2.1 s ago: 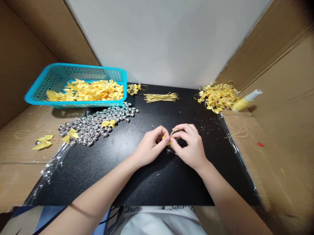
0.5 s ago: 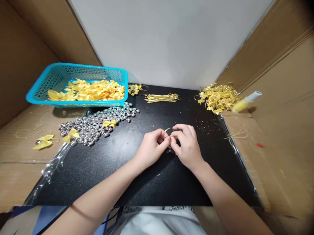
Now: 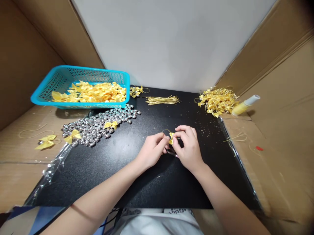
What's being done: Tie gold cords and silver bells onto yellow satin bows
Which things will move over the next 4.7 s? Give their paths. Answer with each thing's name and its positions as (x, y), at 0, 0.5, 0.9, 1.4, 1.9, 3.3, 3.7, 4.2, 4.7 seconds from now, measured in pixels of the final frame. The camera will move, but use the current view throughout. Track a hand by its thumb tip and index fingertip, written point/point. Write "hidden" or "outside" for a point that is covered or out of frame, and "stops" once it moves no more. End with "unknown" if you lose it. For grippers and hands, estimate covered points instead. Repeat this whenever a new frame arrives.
yellow satin bow with gold cord and silver bell: (171, 138) (172, 142) (171, 141) (169, 135) (168, 134) (171, 136) (168, 136) (170, 143) (177, 148)
pink thread snips: (176, 155) (176, 155) (176, 155) (176, 155) (181, 154) (182, 141) (191, 129) stops
left hand: (169, 138)/(168, 147) (172, 138)/(169, 148) (171, 139)/(167, 147) (166, 133)/(164, 143) (162, 132)/(163, 140) (167, 135)/(165, 144) (164, 132)/(162, 143) (170, 135)/(162, 147) (176, 142)/(167, 152)
right hand: (175, 137)/(173, 140) (175, 137)/(173, 141) (177, 137)/(174, 140) (178, 140)/(182, 139) (182, 157)/(185, 159) (176, 141)/(178, 144) (187, 130)/(189, 130) (188, 131)/(186, 129) (188, 131)/(188, 143)

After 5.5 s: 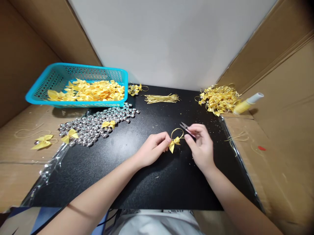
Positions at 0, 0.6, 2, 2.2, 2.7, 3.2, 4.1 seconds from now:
left hand: (172, 139)/(167, 148) (174, 143)/(168, 151) (174, 147)/(174, 149) (172, 146)/(172, 148) (171, 144)/(171, 147) (173, 143)/(171, 148) (174, 143)/(175, 141)
right hand: (187, 135)/(186, 133) (177, 144)/(176, 147) (179, 143)/(179, 148) (178, 143)/(178, 149) (179, 142)/(179, 146) (184, 133)/(182, 136) (179, 139)/(178, 140)

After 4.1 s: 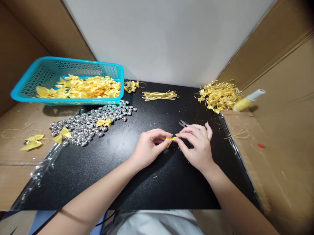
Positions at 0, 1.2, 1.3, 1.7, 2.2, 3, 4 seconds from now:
yellow satin bow with gold cord and silver bell: (171, 140) (170, 139) (170, 138) (172, 137) (171, 135) (169, 132) (171, 136)
pink thread snips: (187, 127) (187, 127) (187, 127) (191, 130) (191, 125) (183, 137) (181, 140)
left hand: (172, 142)/(173, 139) (169, 140)/(168, 138) (169, 140)/(168, 137) (170, 140)/(171, 139) (169, 138)/(169, 137) (167, 135)/(167, 135) (169, 137)/(167, 136)
right hand: (178, 138)/(177, 139) (187, 133)/(185, 139) (193, 128)/(193, 133) (190, 132)/(192, 132) (196, 128)/(188, 125) (184, 136)/(186, 149) (180, 138)/(185, 151)

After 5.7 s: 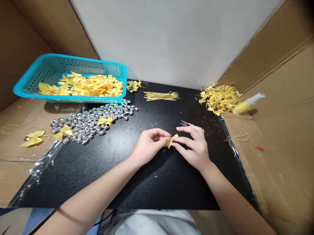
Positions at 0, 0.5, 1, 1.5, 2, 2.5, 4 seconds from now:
left hand: (172, 139)/(170, 139) (172, 138)/(169, 135) (172, 139)/(169, 137) (173, 143)/(172, 141) (172, 141)/(168, 138) (174, 141)/(170, 131) (177, 147)/(174, 138)
right hand: (174, 142)/(173, 141) (176, 141)/(175, 143) (189, 132)/(183, 127) (175, 140)/(176, 142) (186, 133)/(185, 136) (178, 141)/(177, 142) (179, 142)/(178, 145)

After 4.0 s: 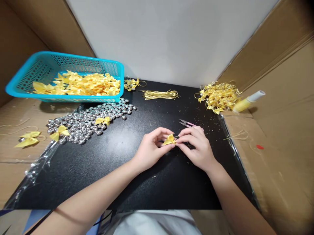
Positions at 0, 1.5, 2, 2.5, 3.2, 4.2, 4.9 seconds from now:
left hand: (176, 146)/(173, 138) (177, 148)/(170, 143) (174, 147)/(172, 147) (174, 142)/(168, 152) (171, 144)/(168, 150) stops

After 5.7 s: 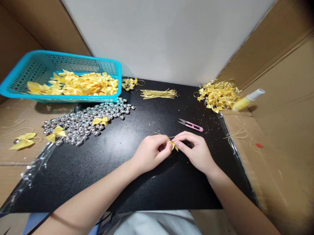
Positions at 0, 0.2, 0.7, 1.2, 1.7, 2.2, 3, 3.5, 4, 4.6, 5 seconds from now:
left hand: (171, 144)/(166, 153) (171, 145)/(170, 151) (168, 142)/(168, 140) (174, 143)/(169, 150) (172, 138)/(168, 147) (173, 141)/(168, 146) (173, 140)/(166, 146) (178, 147)/(171, 142) (175, 145)/(174, 140) (173, 146)/(177, 133) (174, 144)/(173, 143)
right hand: (174, 142)/(173, 145) (181, 134)/(179, 138) (179, 141)/(178, 139) (174, 141)/(174, 137) (174, 143)/(172, 142) (172, 144)/(172, 142) (175, 144)/(178, 138) (173, 143)/(175, 140) (173, 146)/(174, 136) (175, 140)/(177, 141) (178, 136)/(178, 137)

